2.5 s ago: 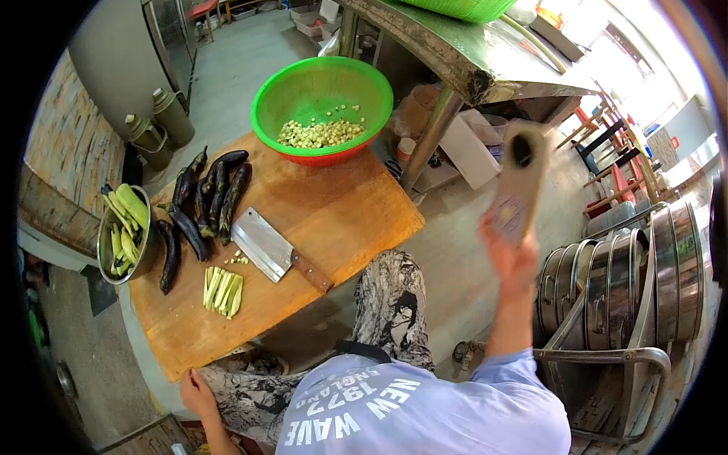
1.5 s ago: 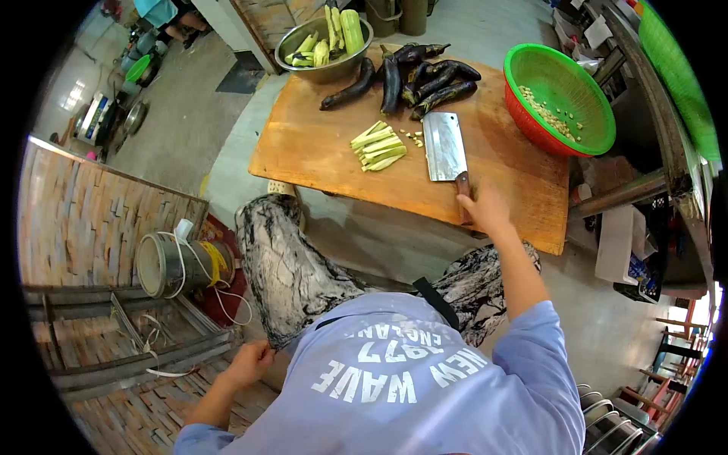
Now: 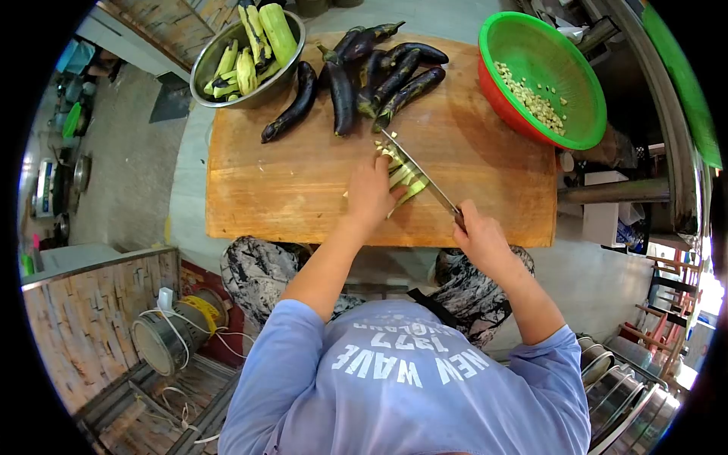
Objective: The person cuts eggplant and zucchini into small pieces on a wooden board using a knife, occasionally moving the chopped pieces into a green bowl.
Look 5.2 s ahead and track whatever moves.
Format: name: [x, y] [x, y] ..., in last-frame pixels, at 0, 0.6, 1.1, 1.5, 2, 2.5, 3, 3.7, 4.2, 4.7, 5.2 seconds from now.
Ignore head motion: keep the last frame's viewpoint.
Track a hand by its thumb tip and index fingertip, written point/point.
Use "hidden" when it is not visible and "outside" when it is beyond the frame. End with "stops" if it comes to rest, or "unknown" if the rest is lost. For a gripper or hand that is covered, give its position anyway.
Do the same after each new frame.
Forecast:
cleaver with wooden handle: [421, 173] [415, 164] [399, 162] [407, 172] [401, 173] [393, 173] [387, 177] [382, 186] [374, 188] stops
bunch of pale green vegetable strips: [402, 180] [400, 182] [398, 187] [399, 188] [397, 190] [397, 191] [394, 194] [391, 198] [390, 202] [384, 207] [382, 210]
left hand: [402, 187]/[384, 156] [398, 180]/[385, 157] [395, 183]/[386, 162] [393, 182]/[384, 163] [389, 182]/[380, 164] [386, 188]/[380, 173] [382, 190]/[377, 176] [376, 196]/[369, 182] [373, 197]/[366, 184] [372, 202]/[364, 189] [369, 202]/[362, 190]
right hand: [456, 225]/[464, 214] [446, 212]/[454, 205] [437, 208]/[445, 201] [451, 219]/[459, 210] [448, 220]/[453, 210] [436, 214]/[442, 207] [429, 216]/[435, 210] [426, 225]/[433, 219] [422, 226]/[427, 219] [421, 226]/[427, 221] [422, 232]/[428, 224]

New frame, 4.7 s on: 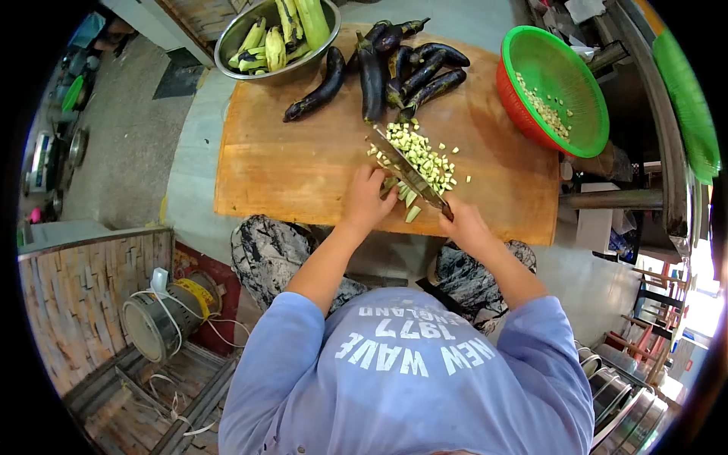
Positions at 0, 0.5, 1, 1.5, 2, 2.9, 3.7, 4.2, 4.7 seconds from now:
cleaver with wooden handle: [408, 172] [407, 175] [404, 180] [399, 192] [405, 169] [378, 188] [408, 181] [476, 151] [505, 191]
bunch of pale green vegetable strips: [407, 193] [405, 196] [400, 196] [410, 166] [410, 166] [410, 166] [424, 160] [485, 136] [466, 129]
left hand: [393, 189]/[387, 176] [391, 189]/[385, 176] [382, 195]/[376, 182] [387, 209]/[377, 190] [400, 212]/[394, 202] [370, 212]/[365, 208] [379, 181]/[377, 172] [457, 124]/[459, 113] [482, 173]/[484, 138]
right hand: [441, 215]/[446, 210] [442, 220]/[448, 213] [441, 225]/[447, 219] [437, 234]/[441, 224] [434, 216]/[442, 212] [414, 232]/[419, 223] [438, 224]/[444, 218] [507, 200]/[513, 191] [532, 236]/[533, 220]

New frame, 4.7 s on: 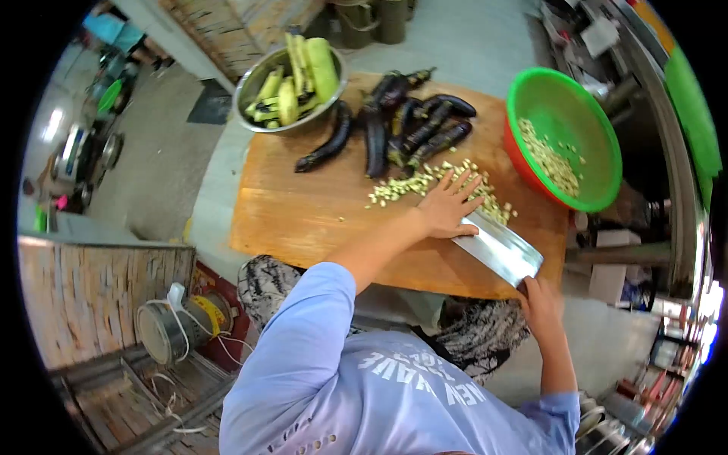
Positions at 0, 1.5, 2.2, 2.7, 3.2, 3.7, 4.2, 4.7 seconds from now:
cleaver with wooden handle: [500, 250] [444, 223] [448, 224] [448, 224] [445, 220] [422, 232] [391, 234] [398, 268]
bunch of pale green vegetable strips: [464, 188] [478, 195] stops
partly peeled eggplant: hidden [365, 245] [369, 300] [352, 309] [382, 247] [385, 235] [378, 239] [374, 245]
left hand: [477, 232]/[483, 196] [345, 248]/[361, 244] [357, 306]/[372, 285] [339, 321]/[349, 293] [360, 246]/[370, 234] [377, 245]/[364, 231] [375, 252]/[370, 233] [373, 260]/[371, 246]
right hand: [525, 297]/[527, 281] [454, 272]/[464, 256] [400, 298]/[400, 289] [431, 314]/[431, 312] [459, 276]/[465, 257] [438, 287]/[449, 279] [410, 276]/[421, 270] [430, 299]/[435, 289]

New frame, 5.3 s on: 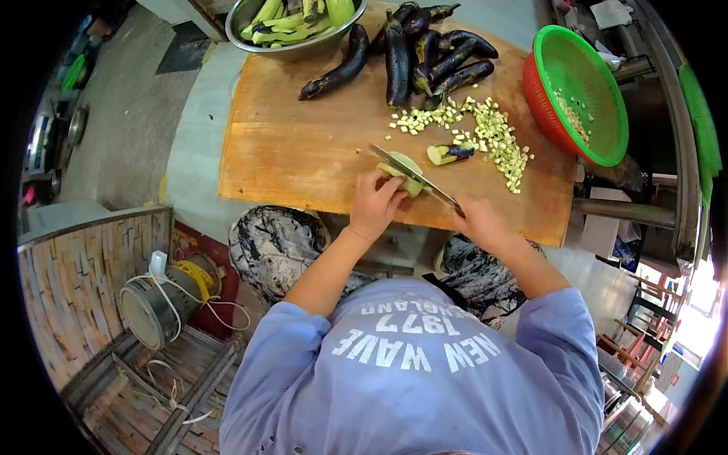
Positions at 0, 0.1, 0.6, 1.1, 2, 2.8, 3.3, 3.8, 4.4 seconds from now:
cleaver with wooden handle: [414, 176] [422, 183] [404, 179] [429, 196] [419, 182] [406, 180] [413, 176] [404, 211] [423, 165]
partly peeled eggplant: [402, 175] [402, 174] [401, 175] [402, 176] [411, 175] [410, 172] [413, 164] [413, 178] [400, 178]
left hand: [401, 195]/[399, 181] [401, 192]/[398, 177] [401, 191]/[394, 177] [403, 192]/[390, 180] [397, 184]/[395, 174] [392, 186]/[390, 180] [363, 172]/[357, 168] [415, 168]/[423, 150] [386, 199]/[394, 178]
right hand: [454, 214]/[458, 206] [464, 222]/[468, 213] [446, 216]/[450, 208] [476, 234]/[480, 227] [458, 222]/[464, 217] [446, 222]/[451, 217] [446, 223]/[452, 216] [436, 237]/[438, 227] [454, 206]/[459, 203]

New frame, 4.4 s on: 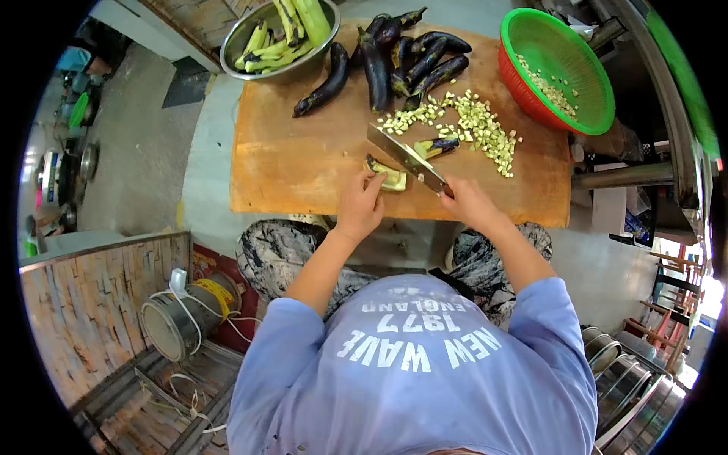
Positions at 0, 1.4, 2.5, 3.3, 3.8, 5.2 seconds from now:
cleaver with wooden handle: [407, 159] [386, 180] [387, 179] [394, 198] [416, 172] [392, 183]
partly peeled eggplant: [388, 175] [388, 183] [388, 179] [400, 153] stops
eggplant half with purple skin patch: [437, 146] [437, 146] [437, 146] [437, 146] [412, 136] [384, 184]
left hand: [379, 197]/[383, 176] [385, 193]/[378, 182] [383, 198]/[378, 190] [374, 109]/[369, 98] [384, 140]/[397, 120] [378, 190]/[369, 180]
right hand: [443, 194]/[448, 192] [435, 207]/[436, 199] [435, 209]/[438, 202] [434, 224]/[434, 217] [440, 201]/[443, 196] [436, 222]/[437, 210]

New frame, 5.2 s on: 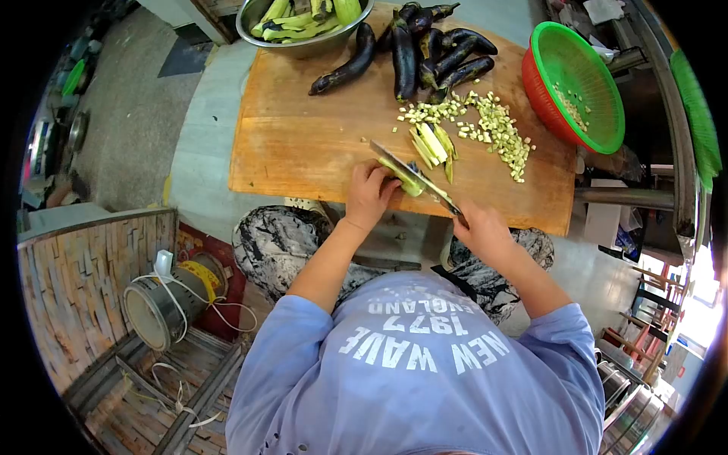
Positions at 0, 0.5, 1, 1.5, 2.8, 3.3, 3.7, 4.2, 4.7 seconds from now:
cleaver with wooden handle: [415, 176] [406, 170] [419, 158] [411, 168] [398, 172] [409, 172] [404, 171] [417, 190] [389, 212]
left hand: [396, 182]/[389, 171] [395, 182]/[391, 170] [404, 172]/[401, 156] [394, 186]/[388, 172] [393, 184]/[387, 173] [394, 181]/[390, 172] [392, 181]/[388, 174] [336, 153]/[330, 151] [407, 164]/[407, 152]
right hand: [456, 222]/[458, 210] [441, 212]/[445, 203] [453, 198]/[457, 194] [447, 205]/[452, 199] [440, 211]/[444, 207] [450, 213]/[455, 207] [443, 214]/[448, 208] [441, 219]/[445, 212] [428, 236]/[429, 231]

